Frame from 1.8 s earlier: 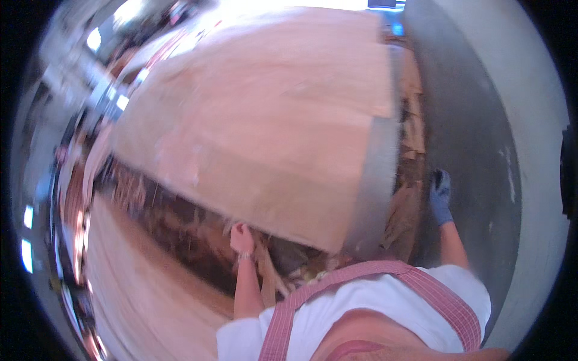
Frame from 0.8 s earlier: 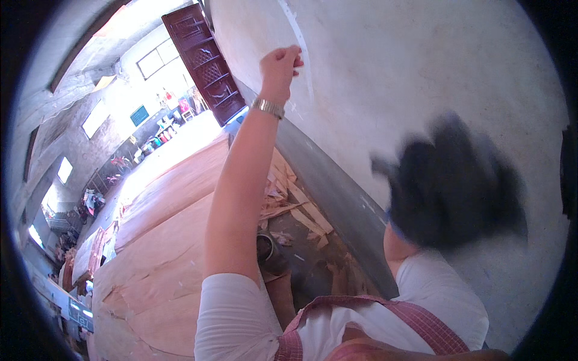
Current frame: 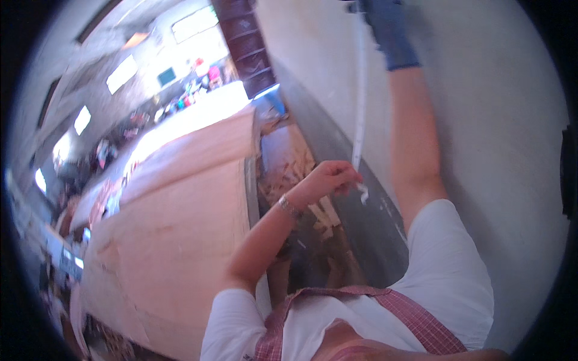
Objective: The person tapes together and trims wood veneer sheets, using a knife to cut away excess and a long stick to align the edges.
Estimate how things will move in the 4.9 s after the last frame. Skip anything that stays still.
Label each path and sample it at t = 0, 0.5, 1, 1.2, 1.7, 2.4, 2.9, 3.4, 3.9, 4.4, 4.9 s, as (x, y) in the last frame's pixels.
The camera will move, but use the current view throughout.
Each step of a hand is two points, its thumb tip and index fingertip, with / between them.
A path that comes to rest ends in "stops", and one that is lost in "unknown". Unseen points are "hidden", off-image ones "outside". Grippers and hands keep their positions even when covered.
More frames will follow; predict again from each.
strip of white paper tape: (360, 108) (311, 203) (281, 258) (275, 244) (260, 210) (306, 332) outside outside outside outside outside
small metal knife: (352, 6) (353, 139) (272, 234) (297, 230) (276, 214) (277, 214) outside outside outside outside outside
left hand: (341, 169)/(347, 172) (313, 103)/(331, 109) (266, 238)/(265, 243) (260, 255)/(261, 258) (263, 239)/(270, 243) outside outside unknown
right hand: outside (325, 137)/(332, 121) (278, 239)/(267, 231) (297, 232)/(295, 235) (272, 220)/(273, 220) (272, 223)/(273, 221) outside outside outside outside outside

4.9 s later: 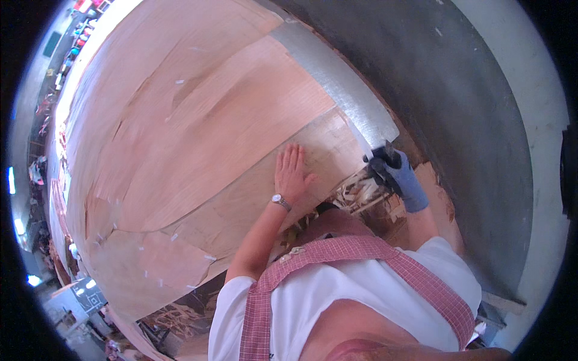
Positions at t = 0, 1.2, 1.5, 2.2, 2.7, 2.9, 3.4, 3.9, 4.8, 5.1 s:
strip of white paper tape: (361, 144) (354, 157) (357, 104) (323, 195) (251, 185) (227, 194) (244, 196) (254, 199) (235, 136) (258, 117)
small metal knife: (387, 153) (342, 124) (386, 97) (263, 171) (193, 158) (181, 198) (189, 202) (192, 189) (216, 93) (249, 56)
left hand: (314, 175)/(301, 147) (326, 133)/(328, 113) (317, 136)/(320, 116) (248, 191)/(245, 174) (216, 222)/(192, 217) (212, 223)/(186, 221) (210, 217)/(185, 214) (208, 214)/(187, 209) (181, 133)/(174, 120) (220, 83)/(216, 66)
right hand: (373, 160)/(369, 160) (339, 127)/(341, 129) (360, 109)/(352, 99) (256, 175)/(260, 175) (194, 165)/(194, 157) (182, 203)/(185, 197) (191, 207)/(191, 195) (199, 187)/(199, 181) (212, 95)/(216, 91) (242, 62)/(245, 64)

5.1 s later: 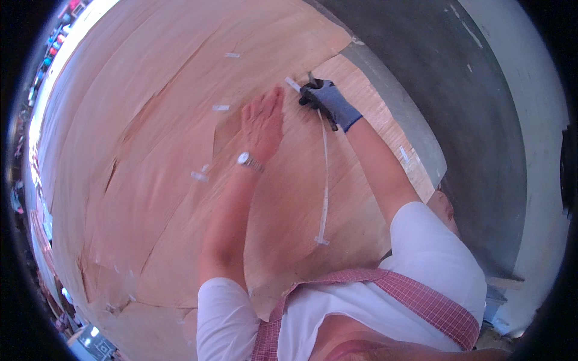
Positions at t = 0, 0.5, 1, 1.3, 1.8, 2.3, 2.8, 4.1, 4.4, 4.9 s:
strip of white paper tape: (326, 162) (335, 134) (334, 157) (221, 177) (189, 252) (193, 231) (166, 240) (135, 265) (137, 262) (176, 278)
small metal knife: (312, 81) (330, 50) (385, 100) (242, 176) (148, 232) (137, 222) (136, 248) (125, 281) (126, 280) (153, 289)
left hand: (281, 117)/(279, 92) (323, 77)/(323, 57) (329, 85)/(323, 69) (202, 211)/(183, 203) (154, 256)/(142, 247) (157, 253)/(147, 245) (149, 259)/(135, 262) (142, 289)/(131, 292) (142, 282)/(131, 284) (169, 301)/(157, 304)
right hand: (304, 87)/(303, 90) (329, 56)/(335, 61) (375, 83)/(368, 71) (236, 184)/(232, 179) (149, 245)/(155, 245) (141, 232)/(145, 220) (138, 252)/(136, 242) (130, 285)/(125, 274) (132, 282)/(128, 273) (163, 293)/(162, 286)

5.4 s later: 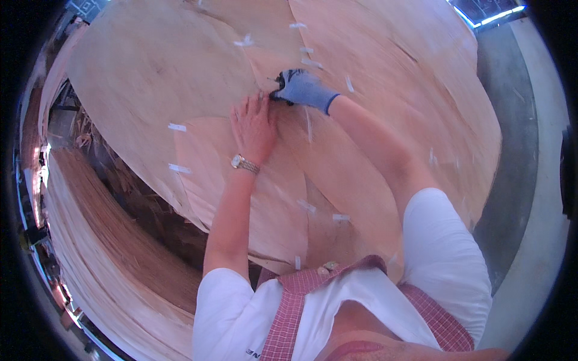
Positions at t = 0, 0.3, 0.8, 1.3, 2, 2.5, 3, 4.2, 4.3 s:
strip of white paper tape: (308, 124) (311, 138) (322, 154) (301, 136) (303, 158) (325, 172) hidden hidden hidden
small metal knife: (275, 81) (293, 95) (286, 123) (307, 129) (308, 155) (336, 165) (375, 226) (226, 112) (200, 96)
left hand: (271, 110)/(265, 91) (270, 107)/(268, 89) (287, 160)/(276, 137) (292, 158)/(294, 135) (306, 194)/(303, 171) (320, 190)/(319, 168) (331, 194)/(331, 171) (91, 197)/(90, 188) (87, 192)/(86, 184)
right hand: (274, 92)/(282, 87) (291, 107)/(296, 109) (286, 138)/(291, 134) (307, 136)/(314, 132) (309, 166)/(315, 156) (336, 177)/(338, 177) (372, 226)/(379, 225) (218, 111)/(229, 109) (195, 98)/(204, 94)

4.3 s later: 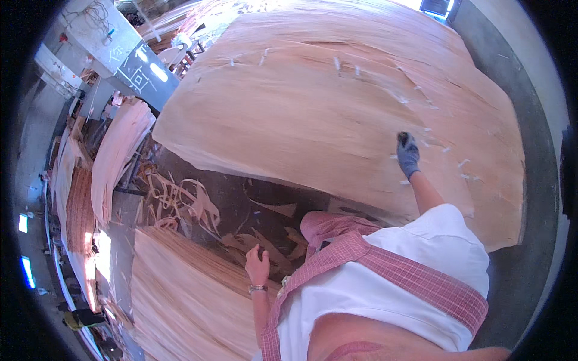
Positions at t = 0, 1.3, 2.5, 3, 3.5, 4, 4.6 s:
large taped wood veneer sheet: (366, 113) (366, 113) (366, 113) (238, 87) (168, 69) (157, 100) (188, 124)
small metal knife: (402, 136) (177, 266) (159, 162) (155, 135) hidden hidden hidden
long thin wooden stick: hidden (194, 328) (197, 139) (196, 109) (186, 109) (157, 126) (147, 124)
left hand: (265, 253)/(257, 246) (189, 129)/(196, 116) (212, 64)/(215, 54) (209, 60)/(214, 52) (169, 51)/(178, 47) (145, 114)/(154, 112) (162, 176)/(170, 183)
right hand: (400, 137)/(403, 135) (174, 264)/(176, 270) (160, 157)/(162, 155) (154, 131)/(161, 131) (153, 135)/(155, 139) (158, 133)/(160, 137) (159, 128)/(161, 134)

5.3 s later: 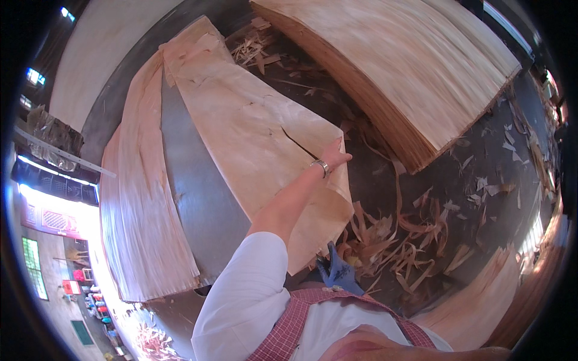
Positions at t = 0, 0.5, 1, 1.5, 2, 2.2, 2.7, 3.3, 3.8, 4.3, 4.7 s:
large taped wood veneer sheet: (257, 140) (257, 142) (252, 126) (274, 118) (314, 96) (340, 88) (365, 69) (374, 37) (377, 34) (380, 43) (384, 51)
small metal knife: hidden hidden (339, 226) (375, 199) (470, 125) (497, 104) (500, 68) (486, 36) (485, 30) (483, 43) (485, 64)
left hand: (350, 158)/(341, 137) (285, 153)/(281, 143) (241, 184)/(244, 179) (247, 184)/(250, 178) (288, 174)/(290, 169) (327, 179)/(324, 179) (354, 179)/(361, 178) (363, 97)/(360, 100) (391, 83)/(386, 85) (400, 93)/(395, 98) (409, 112)/(405, 115)
right hand: (320, 263)/(329, 245) (316, 264)/(325, 241) (329, 237)/(327, 230) (366, 210)/(368, 216) (466, 130)/(463, 141) (495, 106)/(494, 118) (497, 69)/(499, 77) (483, 35)/(481, 39) (483, 31)/(482, 33) (482, 43)/(480, 43) (484, 64)/(482, 63)

